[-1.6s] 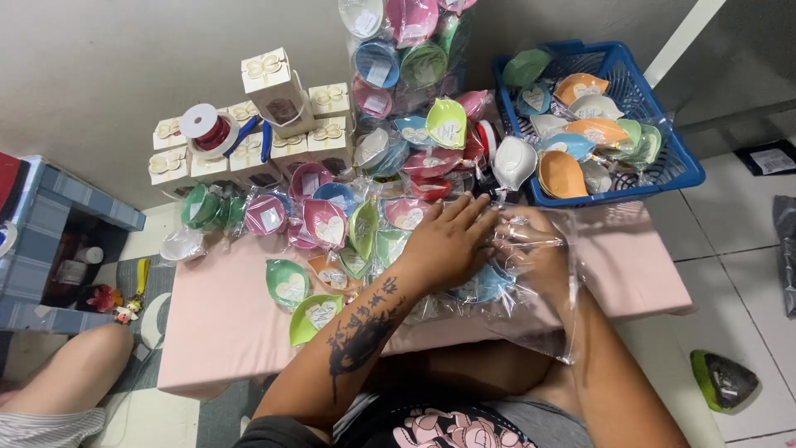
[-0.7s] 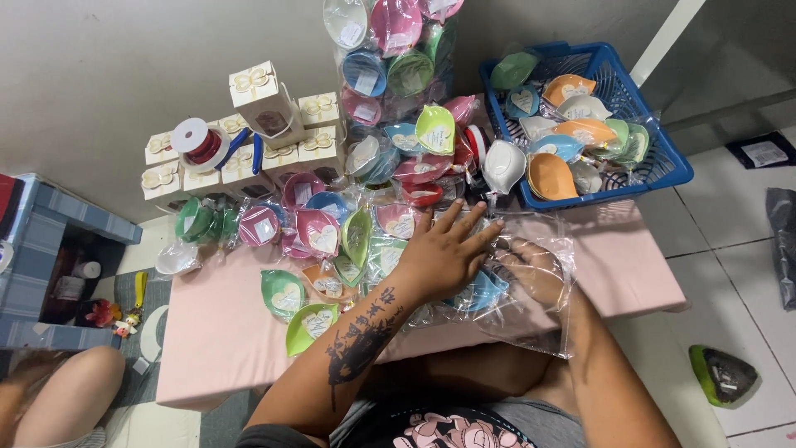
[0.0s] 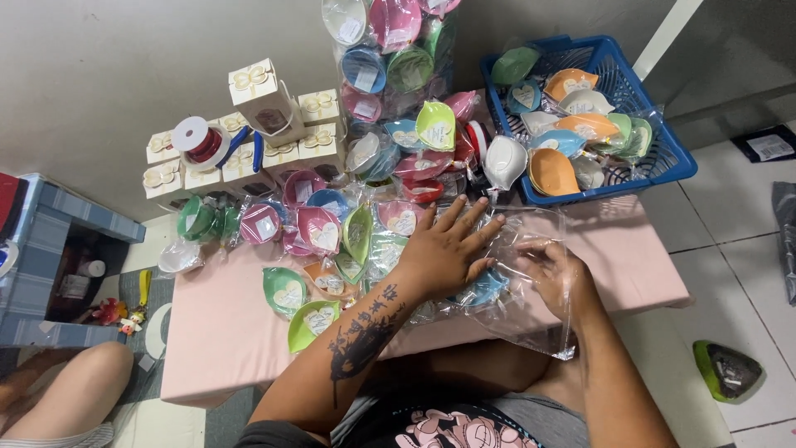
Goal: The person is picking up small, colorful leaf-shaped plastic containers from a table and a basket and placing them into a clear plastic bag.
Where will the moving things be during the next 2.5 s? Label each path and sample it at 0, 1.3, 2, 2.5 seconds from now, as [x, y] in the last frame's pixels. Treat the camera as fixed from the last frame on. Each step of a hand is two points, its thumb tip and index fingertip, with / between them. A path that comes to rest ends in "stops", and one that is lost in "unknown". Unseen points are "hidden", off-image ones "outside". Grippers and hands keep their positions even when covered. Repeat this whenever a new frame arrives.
large clear plastic bag: [491, 274] [478, 274] [465, 273] [464, 275]
blue leaf dish: [480, 286] [471, 277] [464, 275] [471, 273]
left hand: [491, 258]/[501, 220] [467, 311]/[474, 260] [433, 321]/[437, 321] [438, 329]/[436, 329]
right hand: [517, 260]/[521, 244] [482, 298]/[485, 260] [480, 298]/[481, 261] [483, 293]/[497, 258]

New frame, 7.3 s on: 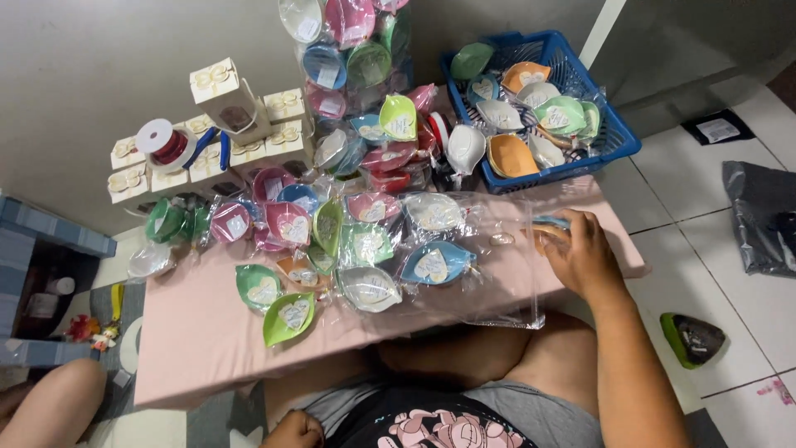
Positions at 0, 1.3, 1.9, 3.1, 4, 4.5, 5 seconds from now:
wrapped orange leaf dish bundle: [552, 229] [497, 306] [489, 304] [460, 308] [455, 314] [458, 316] [449, 321]
left hand: [316, 432]/outside [469, 331]/[470, 324] [480, 332]/[484, 338] [502, 335]/[505, 342] [492, 357]/[506, 348] [435, 333]/[422, 291] [459, 357]/[463, 357]
right hand: [545, 245]/[561, 216] [503, 297]/[496, 277] [495, 295]/[491, 277] [483, 305]/[475, 273] [489, 310]/[475, 300] [488, 339]/[460, 313] [473, 351]/[459, 323]

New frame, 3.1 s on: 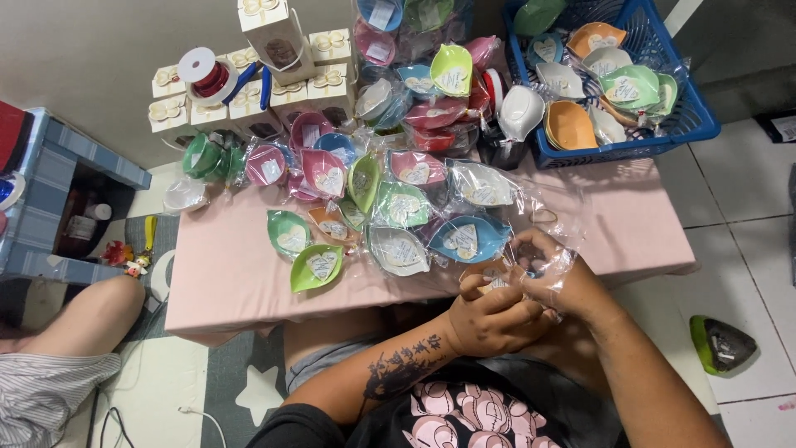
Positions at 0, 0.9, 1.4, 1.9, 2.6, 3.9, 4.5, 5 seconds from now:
wrapped orange leaf dish bundle: [493, 281] [486, 287] [487, 289] [480, 293] [512, 293] [489, 284] [480, 289] [480, 289]
left hand: [542, 313]/[543, 320] [525, 333]/[542, 327] [465, 303]/[458, 258] [488, 329]/[492, 330] [457, 261]/[469, 244] [512, 325]/[526, 324] [537, 338]/[543, 330] [530, 346]/[546, 340]
right hand: [514, 282]/[510, 249] [521, 288]/[507, 276] [514, 317]/[490, 287] [499, 326]/[488, 297] [539, 308]/[535, 296] [537, 292]/[519, 275] [529, 300]/[515, 287] [520, 291]/[515, 284]

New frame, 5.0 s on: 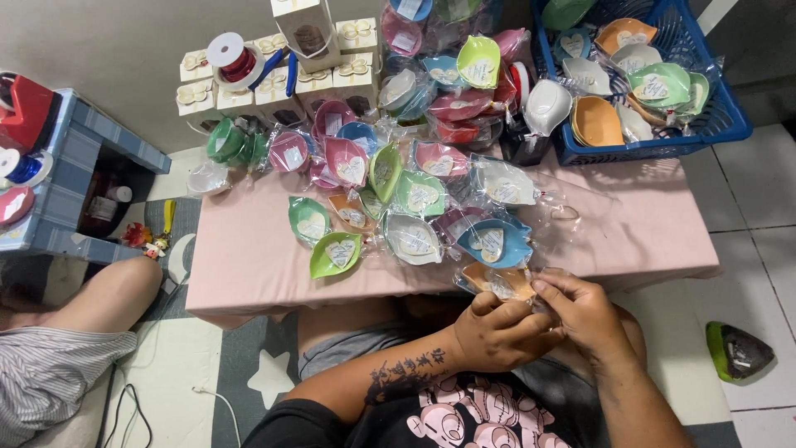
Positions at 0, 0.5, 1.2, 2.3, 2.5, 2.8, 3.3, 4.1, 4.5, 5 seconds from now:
wrapped orange leaf dish bundle: [499, 281] [500, 280] [500, 272] [487, 265] [484, 265] [483, 264] [482, 266] [488, 264] stops
left hand: [550, 338]/[566, 333] [449, 275]/[467, 290] [493, 273]/[477, 276] [501, 283]/[497, 284] [500, 284]/[499, 286] [503, 285]/[501, 283] [509, 300]/[511, 319] [449, 238]/[440, 209] [495, 251]/[516, 208] [489, 240]/[511, 208]
right hand: [538, 286]/[533, 278] [537, 292]/[532, 275] [522, 297]/[530, 270] [520, 278]/[523, 271] [525, 280]/[520, 272] [513, 273]/[515, 264] [512, 270]/[516, 259] [520, 247]/[514, 235] [521, 244]/[520, 225] [504, 293]/[510, 271]

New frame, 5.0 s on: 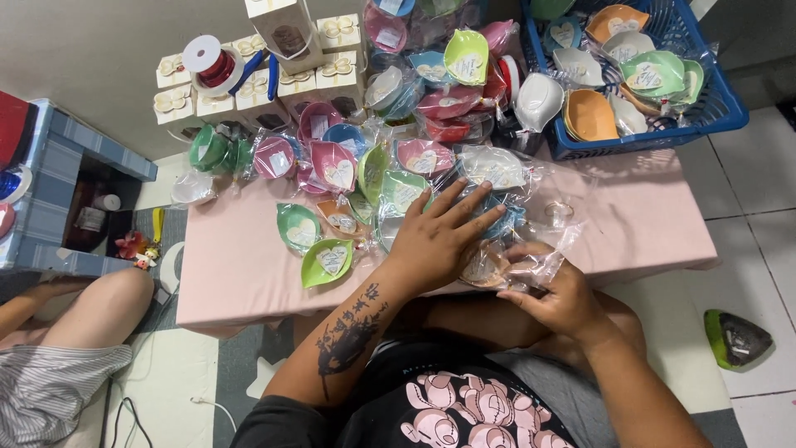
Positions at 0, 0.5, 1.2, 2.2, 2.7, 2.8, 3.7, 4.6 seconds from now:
large clear plastic bag: [483, 219] [481, 217] [475, 213] [473, 213] [473, 213] [473, 213] [479, 203] [482, 203]
lime green leaf dish: [327, 263] [327, 263] [327, 263] [309, 271] [472, 344] [501, 338] [581, 251] [495, 264]
left hand: [481, 240]/[502, 207] [480, 242]/[502, 210] [453, 255]/[463, 223] [316, 288]/[282, 268] [469, 374]/[460, 317] [482, 364]/[472, 302] [538, 261]/[531, 271] [568, 270]/[583, 259]
right hand: [499, 294]/[504, 271] [500, 307]/[489, 285] [500, 299]/[493, 266] [517, 318]/[510, 308] [492, 371]/[480, 337] [517, 368]/[511, 332] [587, 280]/[596, 246] [542, 268]/[544, 249]

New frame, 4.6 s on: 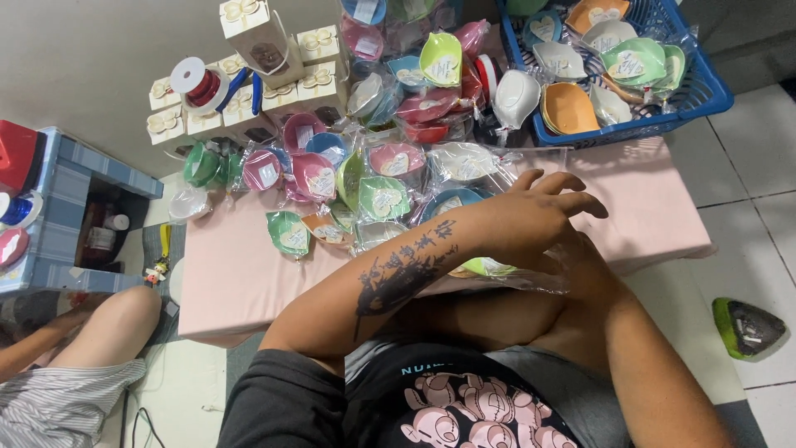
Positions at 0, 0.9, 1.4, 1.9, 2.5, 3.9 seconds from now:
large clear plastic bag: [466, 205] [469, 222] [465, 225] [465, 218] [465, 216] [471, 216]
lime green leaf dish: [488, 265] [480, 256] [461, 261] [468, 257] stops
left hand: [553, 269]/[568, 256] [443, 301]/[436, 228] [443, 283]/[435, 235] [452, 281]/[440, 233] [452, 277]/[448, 239] [297, 257]/[292, 251]
right hand: [534, 267]/[535, 247] [528, 274]/[520, 243] [539, 267]/[494, 256] [522, 250]/[506, 247] [495, 265]/[501, 251] [588, 244]/[588, 230]

